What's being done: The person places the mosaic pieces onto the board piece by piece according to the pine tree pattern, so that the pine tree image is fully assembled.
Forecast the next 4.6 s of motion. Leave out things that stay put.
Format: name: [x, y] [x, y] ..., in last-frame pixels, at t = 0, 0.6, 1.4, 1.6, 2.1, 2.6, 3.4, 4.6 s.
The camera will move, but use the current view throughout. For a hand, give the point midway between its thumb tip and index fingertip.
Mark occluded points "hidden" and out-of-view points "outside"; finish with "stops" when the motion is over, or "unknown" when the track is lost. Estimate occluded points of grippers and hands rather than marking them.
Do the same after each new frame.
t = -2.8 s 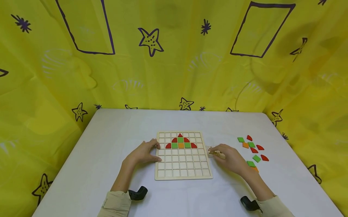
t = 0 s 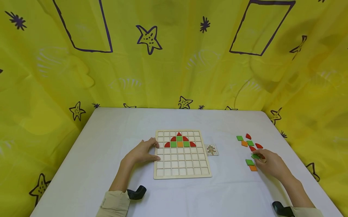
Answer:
green square tile: [256, 157] [244, 152] [223, 149] [218, 148] [202, 148] [188, 150] [180, 151] [180, 151]
right hand: [257, 158] [246, 155] [225, 151] [220, 150] [205, 150] [190, 153] [182, 153] [184, 154]

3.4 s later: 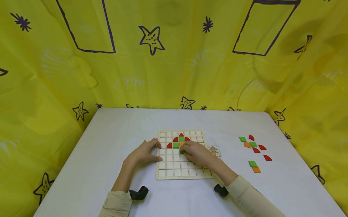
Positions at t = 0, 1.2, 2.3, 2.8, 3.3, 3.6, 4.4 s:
right hand: [184, 154] [186, 155] [211, 155] [226, 154] [242, 153] [251, 151] [257, 153]

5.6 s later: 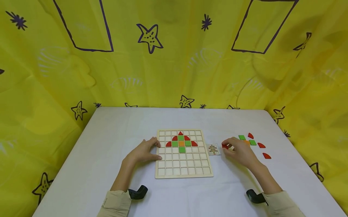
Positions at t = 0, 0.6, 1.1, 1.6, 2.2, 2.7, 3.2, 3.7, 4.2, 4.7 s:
red quarter-circle tile: [225, 146] [204, 148] [193, 150] [189, 150] stops
red quarter-circle tile: [266, 156] [266, 156] [266, 156] [266, 156] [266, 156] [266, 156] [266, 156] [266, 156] [267, 156] [259, 152]
right hand: [226, 148] [205, 150] [193, 152] [189, 153] [199, 155] [219, 153] [242, 153] [262, 154] [268, 157] [259, 155]

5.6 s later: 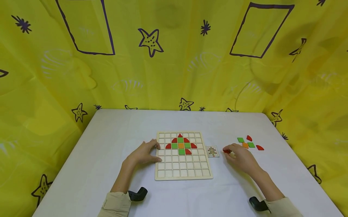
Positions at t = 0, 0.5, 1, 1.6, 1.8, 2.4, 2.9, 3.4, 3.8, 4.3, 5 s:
red quarter-circle tile: [227, 151] [212, 151] [198, 152] [184, 153] [179, 153] [174, 153] stops
right hand: [227, 154] [213, 153] [199, 155] [184, 155] [180, 155] [175, 155] [179, 158] [194, 157] [209, 153] [225, 151] [242, 150]

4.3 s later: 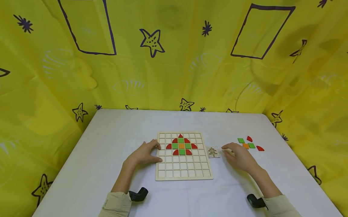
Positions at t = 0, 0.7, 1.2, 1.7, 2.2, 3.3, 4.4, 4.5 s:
orange square tile: [246, 146] [247, 145] [248, 145] [248, 145] [246, 146] [229, 150] [196, 155] [194, 156]
right hand: [226, 152] [242, 151] [248, 148] [249, 148] [247, 149] [228, 153] [197, 158] [194, 158]

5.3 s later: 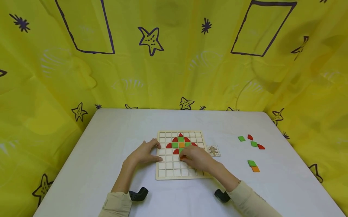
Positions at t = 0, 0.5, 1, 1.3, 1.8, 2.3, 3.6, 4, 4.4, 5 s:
green square tile: [241, 139] [241, 139] [241, 139] [241, 139] [241, 139] [240, 139] [235, 142] [226, 146] [215, 149] [197, 156]
right hand: [183, 161] [191, 159] [210, 153] [219, 150] [230, 146] [240, 142] [236, 145] [228, 148] [217, 151] [199, 158]

